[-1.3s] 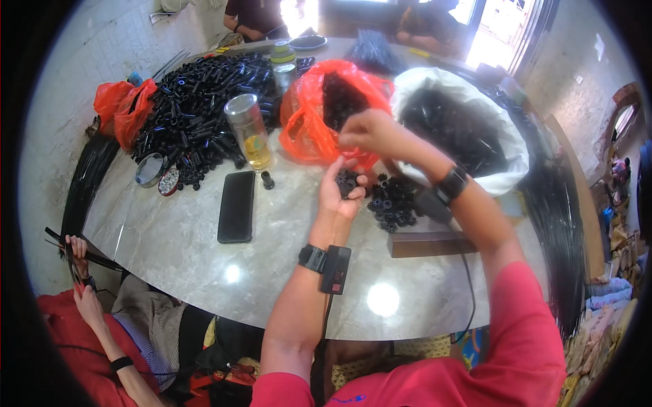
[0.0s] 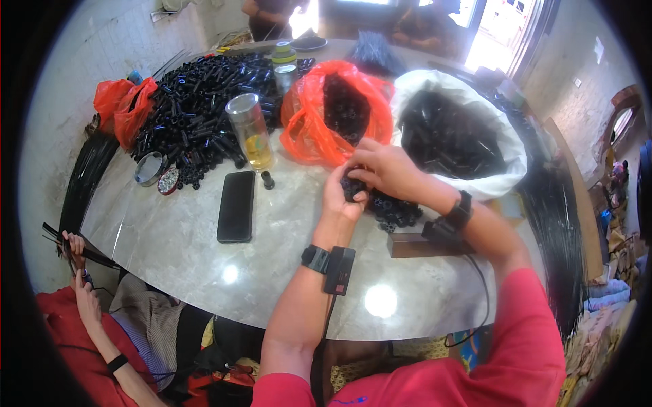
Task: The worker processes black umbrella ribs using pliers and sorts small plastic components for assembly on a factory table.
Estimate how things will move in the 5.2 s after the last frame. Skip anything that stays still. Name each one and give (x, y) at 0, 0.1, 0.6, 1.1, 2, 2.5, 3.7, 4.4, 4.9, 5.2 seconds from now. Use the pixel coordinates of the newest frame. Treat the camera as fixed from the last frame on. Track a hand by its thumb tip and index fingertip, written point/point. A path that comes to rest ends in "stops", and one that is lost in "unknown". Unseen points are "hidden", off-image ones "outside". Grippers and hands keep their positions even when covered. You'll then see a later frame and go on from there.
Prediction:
left hand: (342, 159)/(353, 159) (341, 163)/(351, 162) (341, 158)/(354, 162) (343, 159)/(356, 164) (344, 158)/(359, 161) (345, 157)/(359, 159) (348, 154)/(361, 159) (404, 183)/(400, 180) (357, 174)/(355, 165) (331, 152)/(332, 139)
right hand: (357, 174)/(356, 166) (354, 176)/(353, 169) (362, 117)/(359, 114) (349, 117)/(348, 110) (354, 129)/(356, 117) (359, 173)/(361, 165) (384, 179)/(385, 177) (398, 205)/(402, 189) (425, 220)/(433, 197) (405, 197)/(413, 181)

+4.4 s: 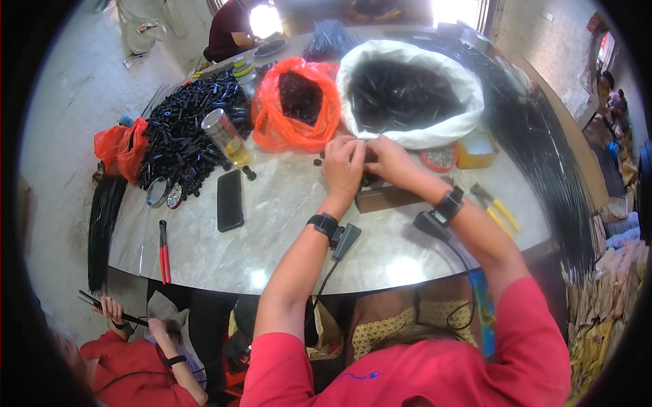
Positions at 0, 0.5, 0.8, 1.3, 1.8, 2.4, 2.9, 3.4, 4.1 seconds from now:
orange plastic bag of black caps: (295, 105) (295, 105) (291, 103) (296, 99) (296, 84) (297, 90) stops
pile of small black plastic caps: (353, 164) (353, 164) (353, 164) (353, 164) (353, 164) (353, 164) (358, 162) (349, 155) (400, 172)
left hand: (362, 145)/(360, 143) (322, 148)/(320, 141) (300, 136)/(298, 125) (287, 131)/(292, 123) (274, 104)/(275, 98) (290, 136)/(287, 122) (356, 189)/(322, 140) (351, 180)/(332, 132) (396, 208)/(397, 184)
right hand: (366, 167)/(367, 152) (394, 174)/(397, 152) (367, 157)/(371, 141) (330, 124)/(324, 117) (318, 83)/(316, 80) (343, 99)/(338, 85) (386, 180)/(384, 145) (365, 173)/(366, 155) (582, 301)/(580, 297)

